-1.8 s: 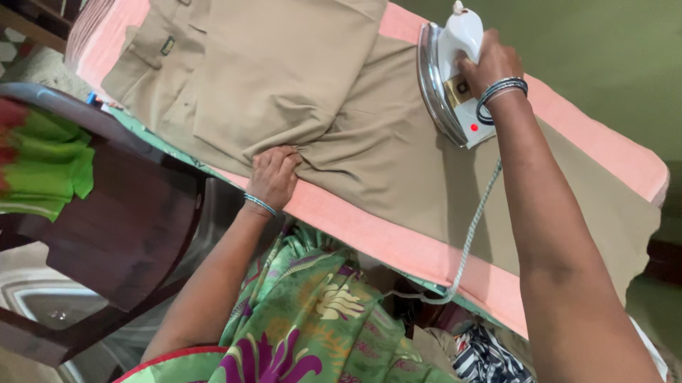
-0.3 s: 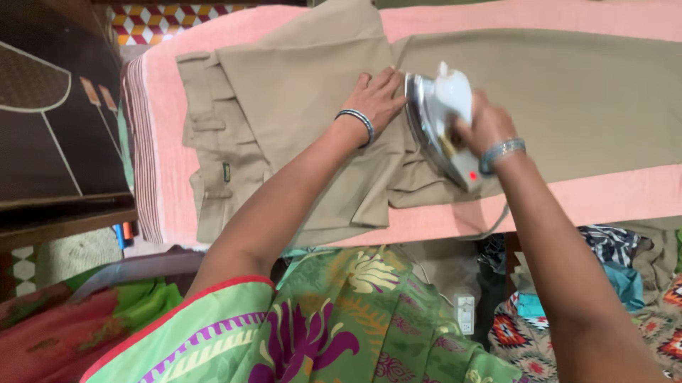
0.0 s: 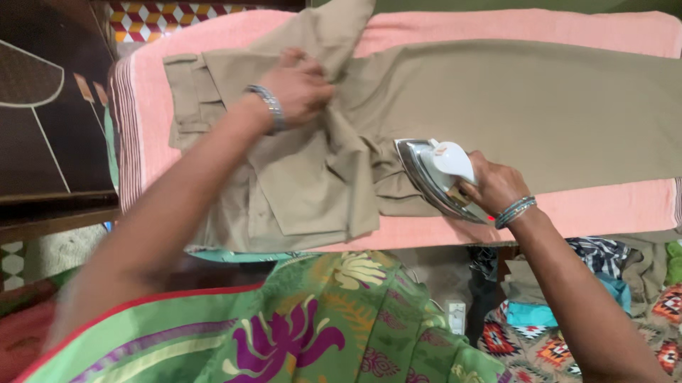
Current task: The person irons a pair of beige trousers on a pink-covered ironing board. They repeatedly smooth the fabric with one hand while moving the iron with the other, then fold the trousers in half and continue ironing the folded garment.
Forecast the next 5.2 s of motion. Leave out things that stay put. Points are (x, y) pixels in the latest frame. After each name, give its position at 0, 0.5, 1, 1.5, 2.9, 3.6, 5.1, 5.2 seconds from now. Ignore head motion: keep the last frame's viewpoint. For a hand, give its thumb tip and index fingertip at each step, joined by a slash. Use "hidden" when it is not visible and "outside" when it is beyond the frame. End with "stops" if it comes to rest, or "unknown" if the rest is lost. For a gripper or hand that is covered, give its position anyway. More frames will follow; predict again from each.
white electric iron: (442, 179) (437, 77) (447, 103) (487, 183) (424, 177) (457, 173) (468, 162) (473, 162)
beige trousers: (394, 128) (407, 140) (396, 128) (424, 118) (411, 109) (414, 109) (407, 109) (414, 109)
left hand: (314, 110)/(318, 102) (291, 152)/(292, 137) (379, 226)/(371, 194) (319, 113)/(318, 102) (204, 145)/(198, 137) (191, 223)/(192, 222) (326, 201)/(321, 189) (329, 196)/(327, 191)
right hand: (458, 182)/(470, 161) (448, 65)/(465, 43) (452, 93)/(462, 72) (511, 185)/(509, 161) (439, 173)/(440, 152) (479, 173)/(477, 152) (481, 158)/(487, 145) (489, 157)/(494, 145)

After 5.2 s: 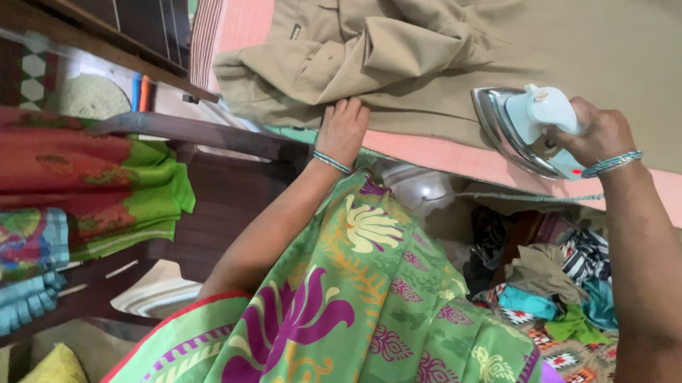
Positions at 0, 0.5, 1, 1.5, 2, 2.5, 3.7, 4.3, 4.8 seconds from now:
white electric iron: (530, 130) (521, 120) (500, 121) (580, 103) (493, 128) (358, 125) (626, 138) (607, 48) outside
beige trousers: (480, 64) (461, 70) (472, 66) (480, 96) (481, 71) (486, 67) (532, 78) (525, 98) (562, 61)
left hand: (363, 122)/(362, 116) (369, 123)/(367, 117) (374, 149)/(374, 143) (452, 164)/(457, 158) (389, 175)/(397, 164) (244, 100)/(228, 66) (276, 60)/(277, 21) outside (469, 37)/outside
right hand: (550, 129)/(561, 116) (541, 120)/(553, 105) (525, 127)/(525, 105) (609, 101)/(619, 88) (515, 135)/(520, 110) (376, 132)/(372, 99) (646, 139)/(661, 119) (618, 44)/(641, 23) outside

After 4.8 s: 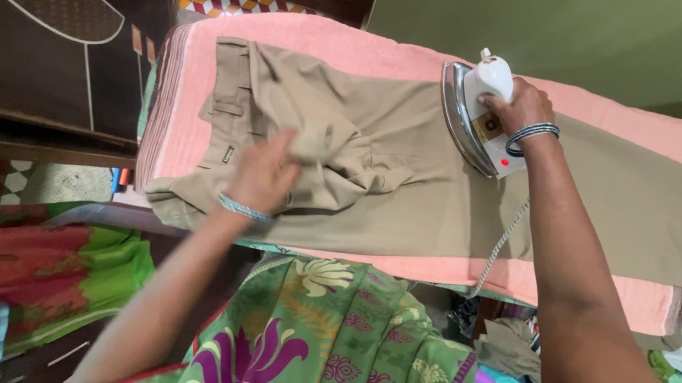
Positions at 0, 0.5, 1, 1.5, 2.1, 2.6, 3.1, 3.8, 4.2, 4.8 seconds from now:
white electric iron: (483, 117) (417, 156) (433, 95) (411, 82) (435, 106) (369, 87) (348, 76) (326, 61) (282, 69) (406, 87)
beige trousers: (410, 170) (378, 165) (384, 141) (385, 136) (385, 136) (378, 147) (373, 143) (376, 143) (385, 150) (404, 160)
left hand: (295, 168)/(294, 133) (334, 205)/(341, 189) (258, 130)/(262, 132) (241, 16)/(217, 17) (222, 33)/(221, 40) (237, 65)/(232, 47) (229, 90)/(227, 72) (228, 58)/(228, 65) (229, 109)/(222, 97) (222, 107)/(215, 102)
right hand: (481, 100)/(497, 89) (422, 157)/(432, 141) (433, 86)/(453, 70) (415, 73)/(424, 65) (448, 105)/(454, 92) (375, 85)/(382, 62) (353, 77)/(354, 53) (324, 57)/(344, 39) (283, 68)/(287, 45) (407, 75)/(428, 62)

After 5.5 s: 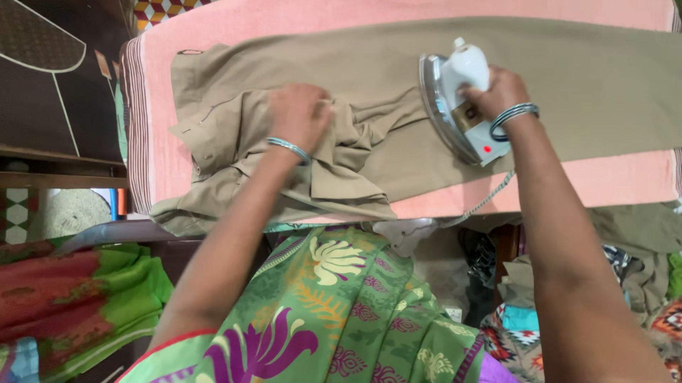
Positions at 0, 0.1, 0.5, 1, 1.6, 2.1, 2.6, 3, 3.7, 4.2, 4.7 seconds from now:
white electric iron: (460, 106) (447, 121) (474, 137) (508, 103) (421, 73) (568, 38) (463, 115) (393, 99) (445, 135) (503, 81) (442, 129)
beige trousers: (389, 117) (391, 112) (401, 109) (418, 100) (423, 124) (446, 93) (402, 113) (369, 137) (364, 121) (407, 113) (376, 120)
left hand: (328, 114)/(327, 96) (369, 137)/(362, 109) (341, 141)/(346, 123) (352, 134)/(371, 125) (360, 132)/(377, 125) (366, 136)/(382, 123) (344, 144)/(344, 114) (289, 204)/(274, 189) (218, 143)/(209, 136) (400, 105)/(396, 62) (304, 186)/(286, 179)
right hand: (462, 92)/(473, 80) (449, 116)/(457, 101) (480, 133)/(497, 119) (511, 90)/(524, 82) (420, 66)/(434, 47) (574, 19)/(598, 9) (468, 115)/(472, 94) (389, 91)/(396, 73) (449, 127)/(452, 109) (504, 67)/(512, 53) (443, 124)/(446, 104)

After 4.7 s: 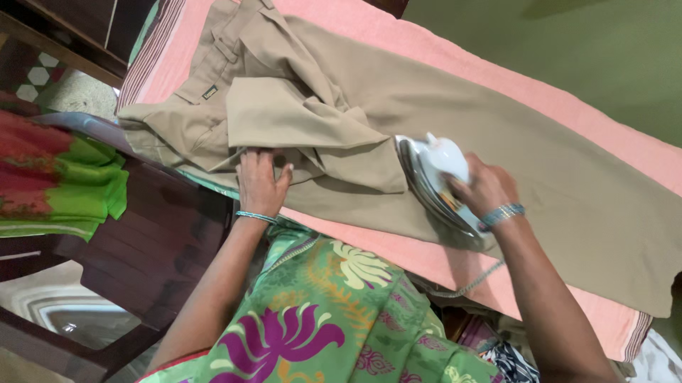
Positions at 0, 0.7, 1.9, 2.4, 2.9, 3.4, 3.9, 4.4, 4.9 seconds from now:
white electric iron: (442, 183) (485, 138) (563, 294) (626, 261) (488, 227) (508, 202) (662, 234) (657, 240) outside
beige trousers: (389, 144) (409, 151) (475, 173) (476, 170) (451, 158) (427, 157) (462, 165) (466, 160) (493, 160)
left hand: (291, 168)/(278, 153) (328, 183)/(318, 158) (450, 260)/(468, 237) (443, 246)/(459, 238) (340, 138)/(325, 96) (285, 8)/(267, 7) (444, 125)/(455, 115) (532, 40)/(515, 43) (652, 195)/(627, 190)
right hand: (446, 178)/(457, 162) (477, 118)/(494, 106) (554, 318)/(553, 284) (616, 256)/(632, 249) (489, 230)/(499, 208) (518, 191)/(533, 173) (669, 223)/outside (650, 227)/(672, 230) (663, 215)/outside

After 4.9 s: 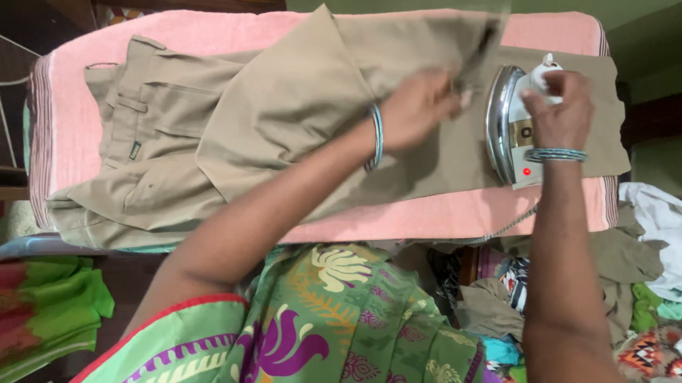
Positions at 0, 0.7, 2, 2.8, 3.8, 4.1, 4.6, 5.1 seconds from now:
white electric iron: (525, 126) (509, 128) (509, 128) (509, 128) (554, 131) (565, 139) (611, 157) (653, 162)
beige trousers: (336, 128) (325, 132) (313, 130) (301, 140) (340, 144) (365, 163) (356, 140) (411, 134)
left hand: (473, 95)/(459, 99) (255, 94)/(246, 88) (304, 144)/(309, 132) (156, 69)/(147, 67) (217, 57)/(219, 40) (416, 105)/(419, 104) (493, 84)/(475, 80) (597, 12)/(588, 4)
right hand: (526, 100)/(542, 86) (405, 80)/(407, 72) (427, 64)/(437, 26) (427, 132)/(429, 117) (557, 153)/(570, 139) (548, 130)/(551, 131) (582, 155)/(581, 155) (615, 173)/(612, 172)

